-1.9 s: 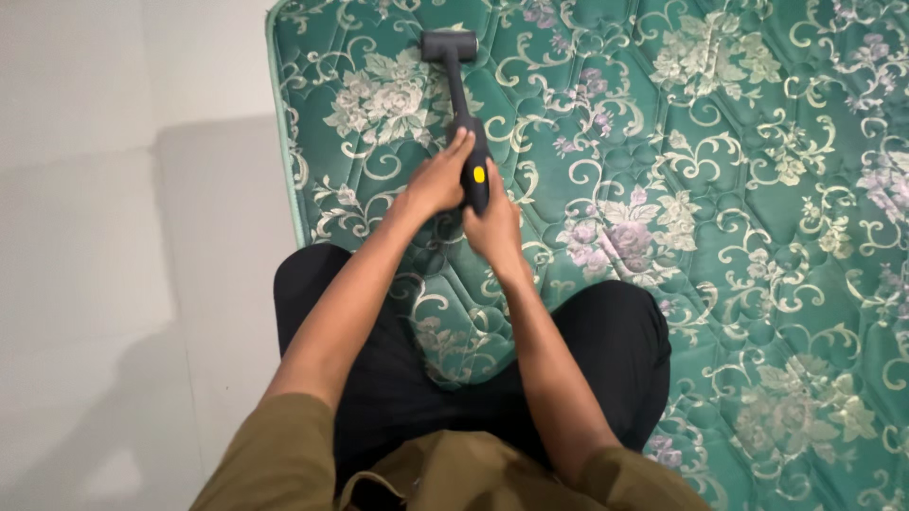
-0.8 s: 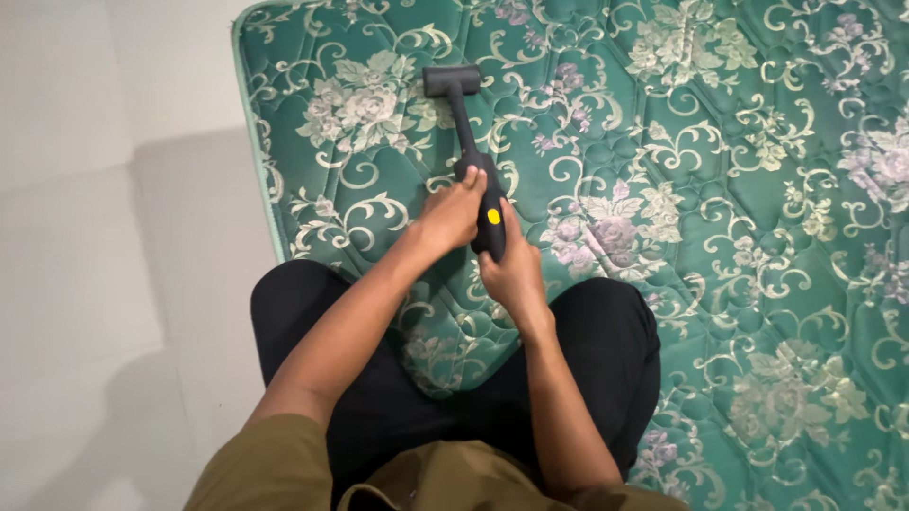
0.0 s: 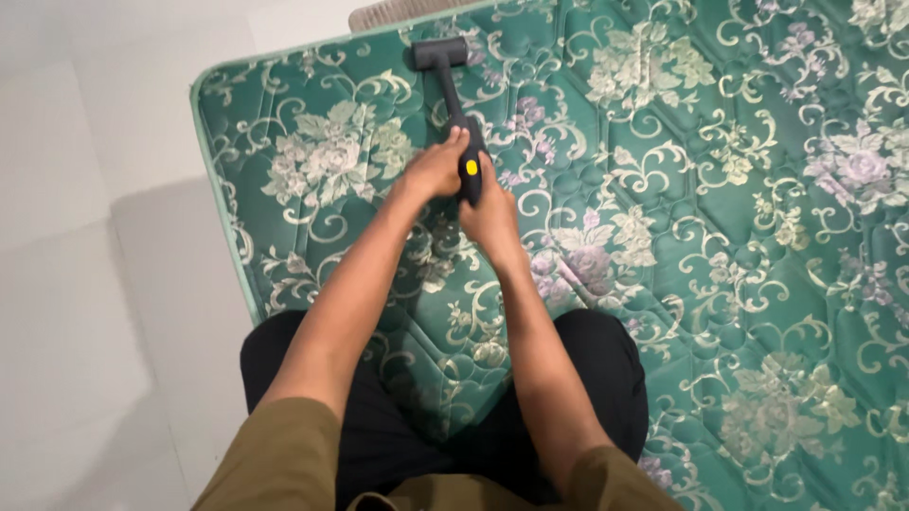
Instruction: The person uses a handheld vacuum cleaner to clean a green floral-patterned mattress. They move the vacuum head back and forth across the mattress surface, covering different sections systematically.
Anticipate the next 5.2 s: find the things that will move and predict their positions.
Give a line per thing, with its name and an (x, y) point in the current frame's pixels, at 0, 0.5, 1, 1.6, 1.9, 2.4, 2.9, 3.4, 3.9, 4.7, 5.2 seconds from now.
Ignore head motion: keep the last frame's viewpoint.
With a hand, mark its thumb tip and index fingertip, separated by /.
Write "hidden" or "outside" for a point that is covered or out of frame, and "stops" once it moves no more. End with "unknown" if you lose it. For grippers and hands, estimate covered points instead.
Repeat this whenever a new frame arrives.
black handheld vacuum cleaner: (464, 136) (439, 204) (462, 198) (502, 112) (519, 136) (445, 111) (347, 112) (294, 192) (313, 149) (251, 81) (334, 44)
left hand: (455, 173)/(463, 128) (430, 250)/(443, 199) (456, 229)/(471, 184) (478, 164)/(504, 105) (506, 196)/(523, 130) (413, 181)/(451, 138) (321, 160)/(365, 113) (249, 236)/(304, 195) (269, 191)/(328, 158) (210, 98)/(281, 103) (292, 64)/(356, 66)
right hand: (468, 199)/(483, 148) (445, 278)/(465, 222) (462, 259)/(475, 214) (509, 172)/(529, 117) (521, 203)/(548, 143) (395, 165)/(442, 133) (284, 140)/(339, 127) (226, 243)/(286, 212) (249, 188)/(311, 163) (157, 55)/(225, 86) (267, 8)/(312, 49)

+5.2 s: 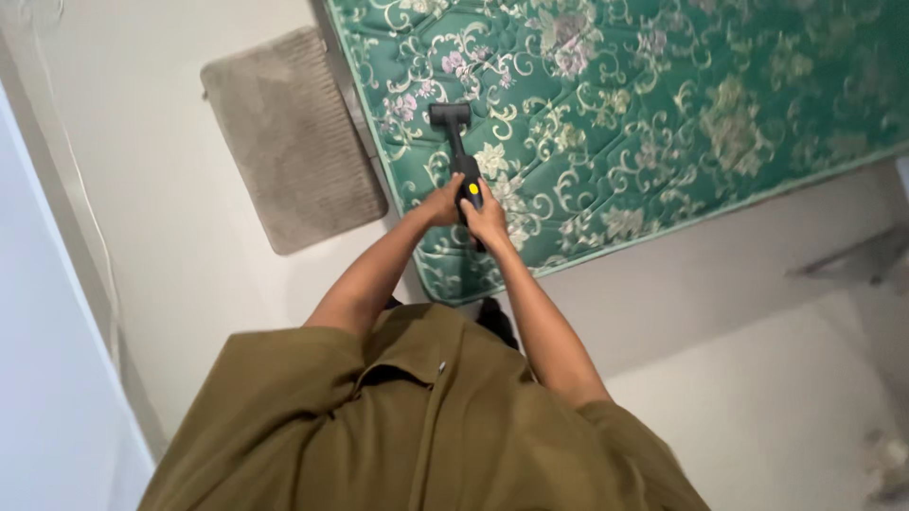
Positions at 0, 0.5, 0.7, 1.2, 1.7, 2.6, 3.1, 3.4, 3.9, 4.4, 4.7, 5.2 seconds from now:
black handheld vacuum cleaner: (467, 172) (442, 165) (442, 148) (452, 179) (478, 187) (522, 103) (521, 109) (556, 74) (561, 80) (553, 108) (603, 79) (627, 62)
left hand: (465, 210)/(463, 168) (417, 205)/(443, 163) (434, 183)/(447, 146) (425, 214)/(459, 177) (454, 225)/(480, 193) (484, 126)/(527, 111) (486, 137)/(522, 123) (523, 104)/(554, 83) (512, 99)/(557, 85) (498, 121)/(543, 115) (552, 102)/(594, 83) (574, 78)/(616, 65)
right hand: (462, 204)/(480, 180) (428, 192)/(451, 178) (424, 170)/(452, 158) (436, 194)/(466, 178) (459, 200)/(487, 195) (503, 107)/(526, 108) (500, 108)/(525, 112) (538, 68)/(564, 76) (543, 71)/(572, 73) (528, 106)/(553, 115) (586, 66)/(608, 78) (608, 58)/(631, 67)

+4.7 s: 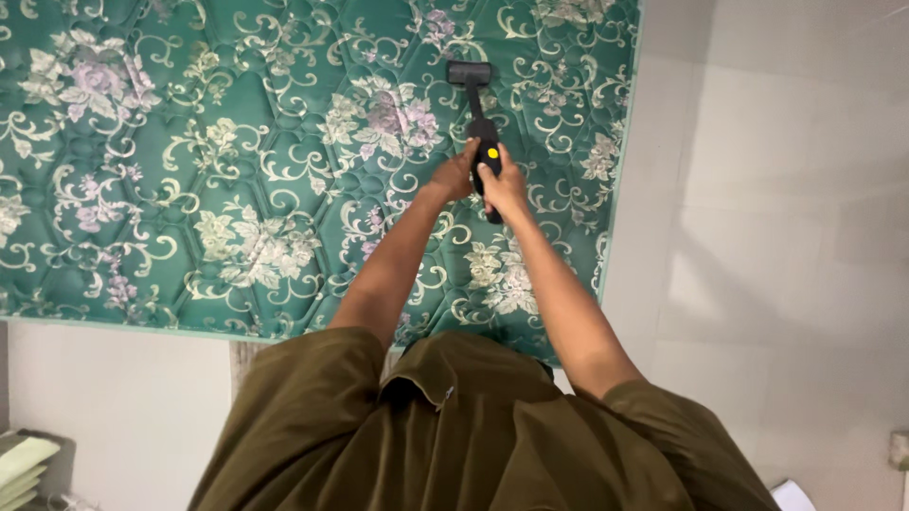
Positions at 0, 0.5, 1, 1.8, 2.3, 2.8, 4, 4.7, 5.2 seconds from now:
black handheld vacuum cleaner: (486, 138) (476, 98) (493, 136) (504, 169) (523, 260) (546, 234) (593, 333) (610, 243) (615, 289)
left hand: (468, 186)/(473, 137) (453, 149)/(464, 101) (466, 192)/(479, 143) (475, 221)/(485, 171) (489, 305)/(511, 262) (516, 266)/(535, 222) (570, 364)/(572, 316) (588, 276)/(590, 233) (576, 329)/(593, 286)
right hand: (480, 166)/(496, 142) (474, 129)/(489, 104) (494, 168)/(507, 142) (495, 192)/(518, 167) (525, 305)/(541, 278) (544, 266)/(557, 242) (593, 373)/(610, 347) (616, 278)/(631, 255) (630, 334)/(642, 308)

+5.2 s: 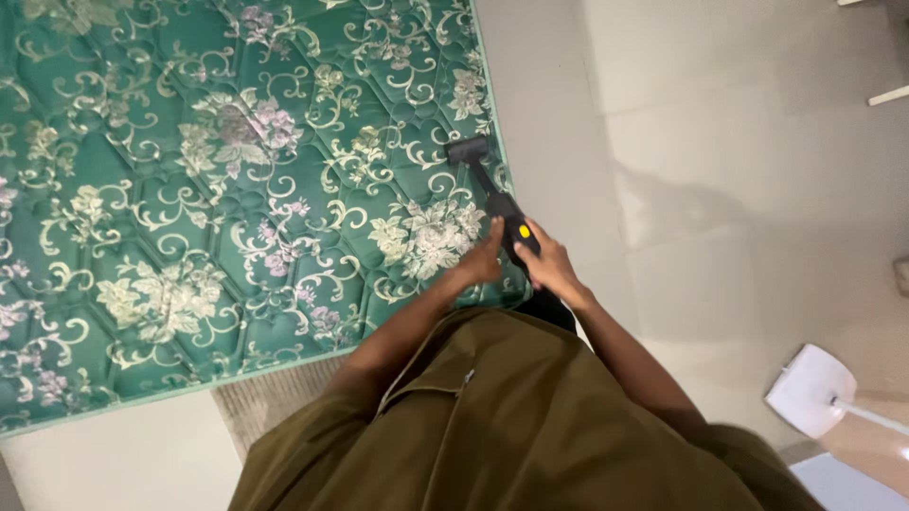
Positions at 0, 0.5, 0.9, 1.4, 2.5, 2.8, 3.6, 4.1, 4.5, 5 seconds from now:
black handheld vacuum cleaner: (506, 212) (497, 157) (467, 117) (557, 173) (462, 158) (488, 165) (391, 131) (362, 102) (251, 121) (261, 112)
left hand: (494, 266)/(496, 218) (491, 206)/(487, 154) (488, 166)/(457, 125) (569, 222)/(549, 186) (496, 183)/(453, 169) (527, 197)/(486, 174) (442, 149)/(389, 137) (417, 125)/(367, 114) (305, 125)/(259, 137) (320, 115)/(268, 124)
right hand: (517, 249)/(526, 220) (501, 184)/(516, 155) (491, 145)/(493, 113) (599, 196)/(583, 164) (504, 165)/(479, 142) (533, 174)/(507, 152) (427, 135)/(399, 114) (394, 95)/(363, 76) (281, 116)/(252, 102) (294, 107)/(264, 94)

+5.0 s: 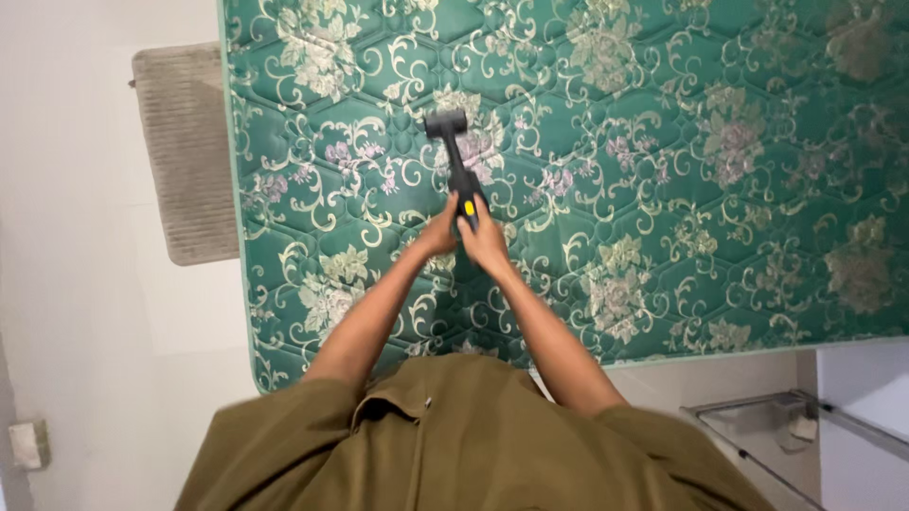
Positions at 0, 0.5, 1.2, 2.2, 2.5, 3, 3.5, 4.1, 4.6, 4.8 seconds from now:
black handheld vacuum cleaner: (464, 187) (481, 232) (488, 225) (461, 137) (469, 232) (429, 196) (411, 310) (371, 332) (346, 308) (338, 366)
left hand: (460, 235)/(456, 188) (449, 273)/(471, 235) (459, 268)/(472, 230) (451, 180)/(451, 135) (452, 278)/(462, 237) (433, 231)/(420, 193) (408, 359)/(410, 307) (361, 370)/(378, 325) (354, 340)/(352, 295) (329, 396)/(343, 351)
right hand: (461, 221)/(478, 195) (485, 264)/(500, 236) (486, 258)/(502, 230) (458, 166)/(475, 140) (474, 275)/(487, 243) (428, 229)/(444, 201) (412, 356)/(429, 322) (356, 389)/(378, 354) (333, 350)/(357, 319) (316, 420)/(342, 387)

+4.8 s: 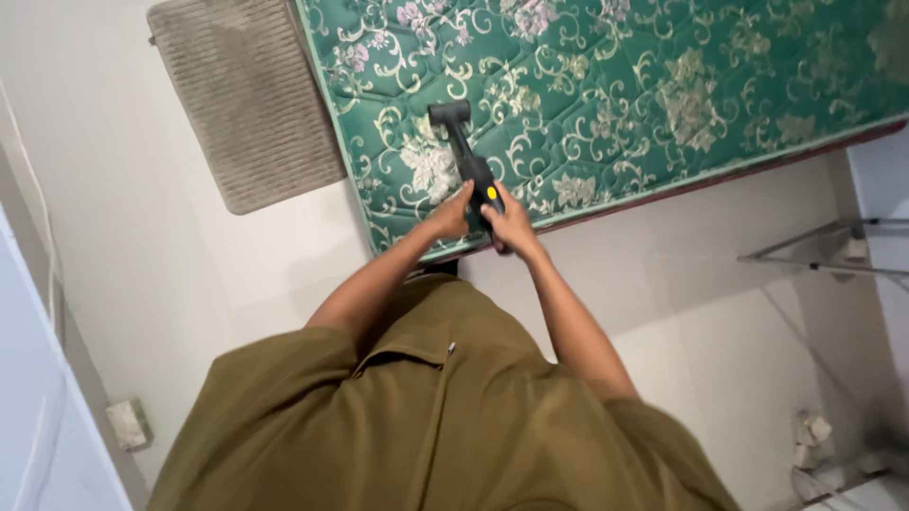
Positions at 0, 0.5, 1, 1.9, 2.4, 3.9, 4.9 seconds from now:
black handheld vacuum cleaner: (479, 173) (455, 218) (402, 146) (341, 40) outside outside outside
left hand: (465, 223)/(468, 179) (444, 261)/(443, 217) (403, 198)/(398, 153) (339, 95)/(349, 50) (325, 57)/(343, 8) outside outside
right hand: (483, 207)/(496, 177) (455, 251)/(469, 227) (395, 176)/(413, 152) (319, 47)/(341, 33) (318, 7)/outside outside outside

